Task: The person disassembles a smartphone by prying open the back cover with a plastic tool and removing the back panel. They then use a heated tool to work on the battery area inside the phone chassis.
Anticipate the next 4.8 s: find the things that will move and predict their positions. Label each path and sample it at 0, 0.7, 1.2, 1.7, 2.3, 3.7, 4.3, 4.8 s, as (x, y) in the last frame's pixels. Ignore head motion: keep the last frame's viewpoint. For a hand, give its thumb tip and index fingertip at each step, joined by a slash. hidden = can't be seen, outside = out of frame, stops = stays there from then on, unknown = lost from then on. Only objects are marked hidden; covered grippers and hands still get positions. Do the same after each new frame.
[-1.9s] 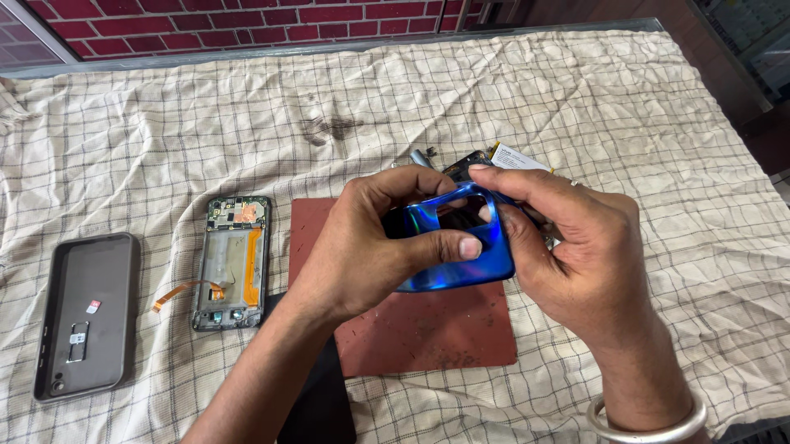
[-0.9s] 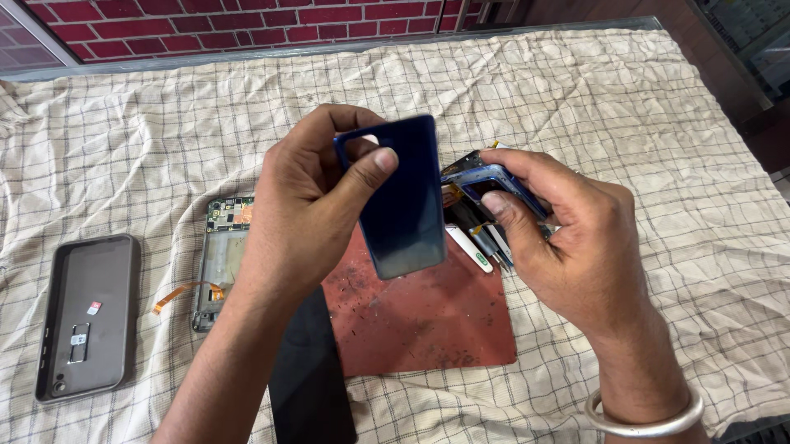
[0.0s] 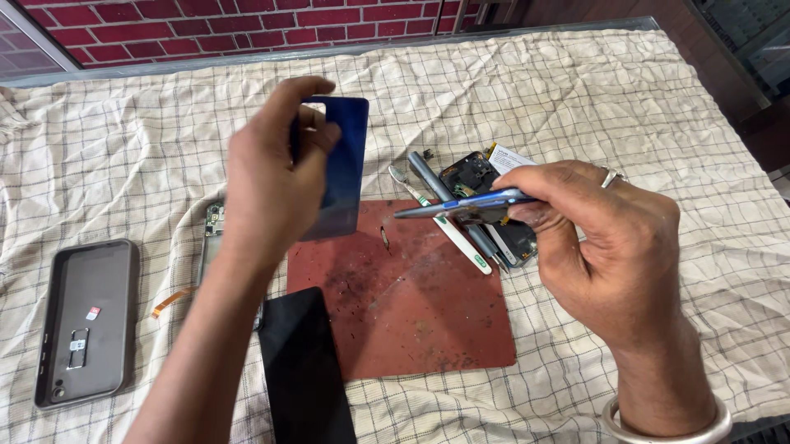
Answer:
blue phone back cover: (331, 166) (365, 174) (387, 143) (468, 92) (441, 122) stops
blue smartphone body: (475, 205) (452, 199) (499, 185) (542, 188) (526, 187) (444, 182) (436, 192) (424, 201)
left hand: (330, 135)/(330, 94) (349, 151)/(353, 113) (350, 137)/(360, 81) (457, 89)/(470, 87) (499, 192)/(509, 153) (440, 201)/(441, 145) (418, 208)/(446, 151) (415, 240)/(400, 135)
right hand: (514, 197)/(509, 177) (495, 175)/(478, 155) (539, 148)/(520, 131) (578, 160)/(571, 129) (552, 151)/(547, 115) (495, 168)/(488, 158) (476, 186)/(471, 176) (469, 202)/(470, 185)

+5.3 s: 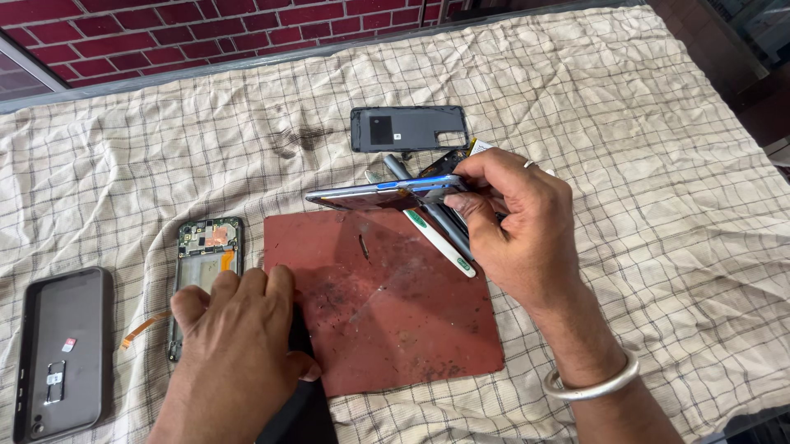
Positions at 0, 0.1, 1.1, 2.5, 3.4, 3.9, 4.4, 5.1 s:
blue smartphone body: (386, 194) (389, 193) (389, 189) (384, 205) (387, 216) (366, 228) (373, 231) (373, 222)
white phone battery: (483, 149) (483, 149) (483, 149) (483, 149) (514, 142) (412, 216) (364, 237) (356, 225)
left hand: (310, 378)/(282, 293) (300, 368)/(278, 306) (281, 353)/(294, 318) (362, 217)/(378, 190) (349, 225)/(386, 181) (350, 212)/(378, 185) (360, 207)/(374, 193) (351, 212)/(372, 184)
right hand: (453, 191)/(456, 178) (454, 191)/(457, 178) (451, 187)/(455, 174) (428, 210)/(430, 195) (518, 151)/(525, 138) (441, 210)/(424, 202) (389, 241)/(383, 233) (459, 186)/(471, 176)

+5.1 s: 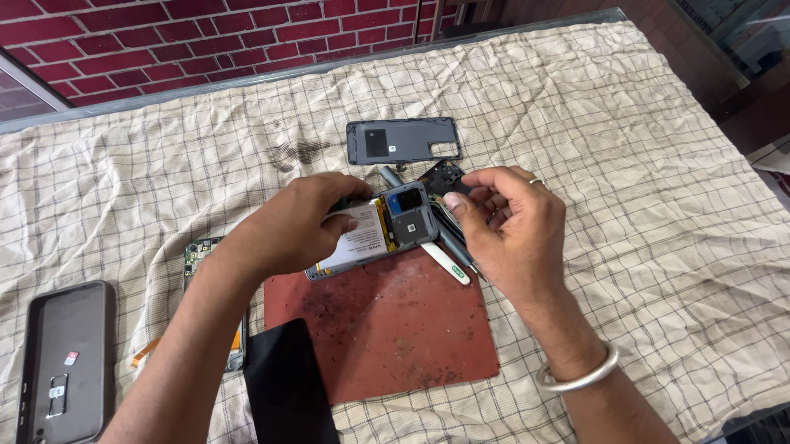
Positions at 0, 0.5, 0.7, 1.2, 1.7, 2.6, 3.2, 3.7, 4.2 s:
blue smartphone body: (370, 232) (372, 235) (369, 234) (364, 244) (360, 256) (374, 256) stops
white phone battery: (353, 236) (352, 238) (351, 238) (344, 247) (340, 257) (357, 257) (359, 257) hidden hidden
grey electric screwdriver: (438, 229) (438, 229) (433, 223) (430, 224) (519, 179) (493, 197) (511, 200) (509, 214) (494, 207)
white and green toothbrush: (436, 252) (436, 252) (436, 252) (436, 252) (436, 252) (454, 223) (440, 218) stops
left hand: (349, 223)/(369, 195) (365, 271)/(366, 189) (354, 279)/(349, 207) (342, 281)/(345, 242) (333, 301)/(346, 243) (368, 291)/(362, 224) (372, 289)/(378, 229) (396, 274)/(407, 231) (403, 274)/(407, 241)
right hand: (454, 196)/(465, 186) (432, 266)/(450, 228) (428, 272)/(455, 245) (439, 264)/(451, 243) (483, 222)/(481, 212) (469, 228)/(486, 241) (472, 220)/(467, 221) (478, 242)/(484, 215) (466, 231)/(478, 192)

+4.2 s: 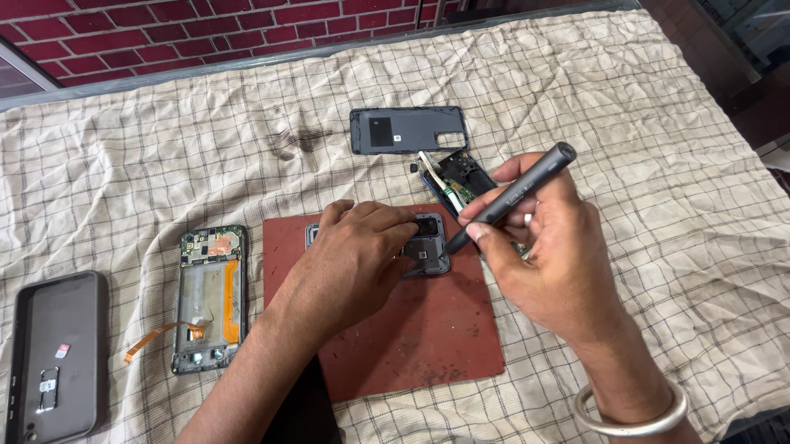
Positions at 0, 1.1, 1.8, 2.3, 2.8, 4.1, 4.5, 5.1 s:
white phone battery: hidden (384, 264) (385, 263) (384, 262) (385, 264) (382, 262) (375, 257) (370, 253)
grey electric screwdriver: (511, 199) (490, 189) (501, 185) (502, 194) (509, 198) (516, 196) (494, 216) (477, 232)
left hand: (409, 266)/(413, 233) (414, 295)/(411, 225) (415, 293)/(409, 226) (415, 293)/(410, 227) (416, 295)/(410, 226) (415, 298)/(410, 221) (400, 300)/(406, 216) (381, 294)/(387, 217)
right hand: (477, 224)/(492, 183) (462, 220)/(466, 197) (468, 215)/(475, 190) (467, 224)/(475, 199) (471, 225)/(481, 199) (475, 220)/(486, 197) (452, 242)/(465, 211) (440, 255)/(447, 235)

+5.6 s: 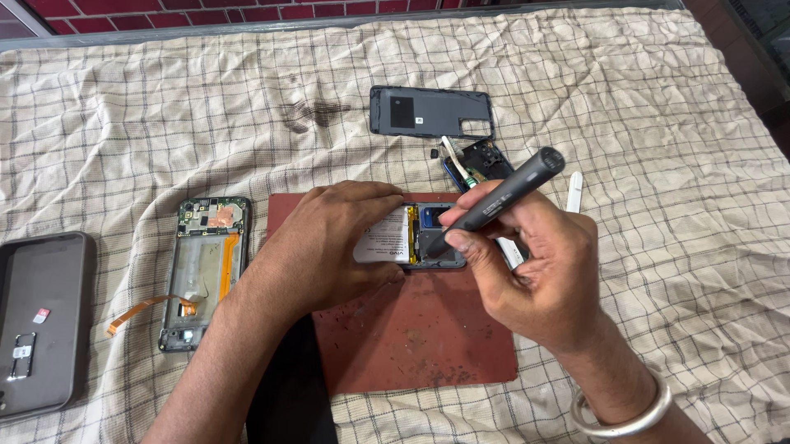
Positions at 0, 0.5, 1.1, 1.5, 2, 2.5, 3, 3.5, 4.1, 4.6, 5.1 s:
grey electric screwdriver: (495, 203) (504, 205) (506, 206) (501, 208) (502, 212) (507, 208) (564, 167) (551, 171) (541, 161) stops
right hand: (455, 231)/(462, 206) (462, 232)/(474, 202) (464, 230)/(475, 203) (461, 233)/(472, 203) (460, 236)/(472, 206) (466, 232)/(479, 203) (520, 182)/(540, 165) (505, 186)/(514, 169) stops

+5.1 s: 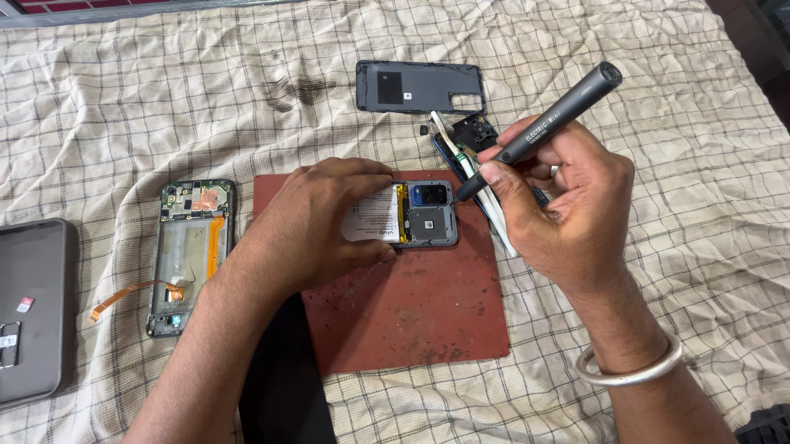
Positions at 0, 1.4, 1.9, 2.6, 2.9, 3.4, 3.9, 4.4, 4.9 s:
grey electric screwdriver: (537, 133) (536, 136) (536, 137) (542, 137) (554, 133) (501, 104) (486, 105) (473, 112) (487, 105)
right hand: (493, 160)/(503, 144) (492, 164)/(499, 143) (493, 163)/(500, 140) (498, 162)/(506, 137) (507, 153)/(519, 134) (457, 134)/(475, 116) (446, 135)/(458, 118) (438, 145)/(442, 121) (451, 134)/(457, 116)

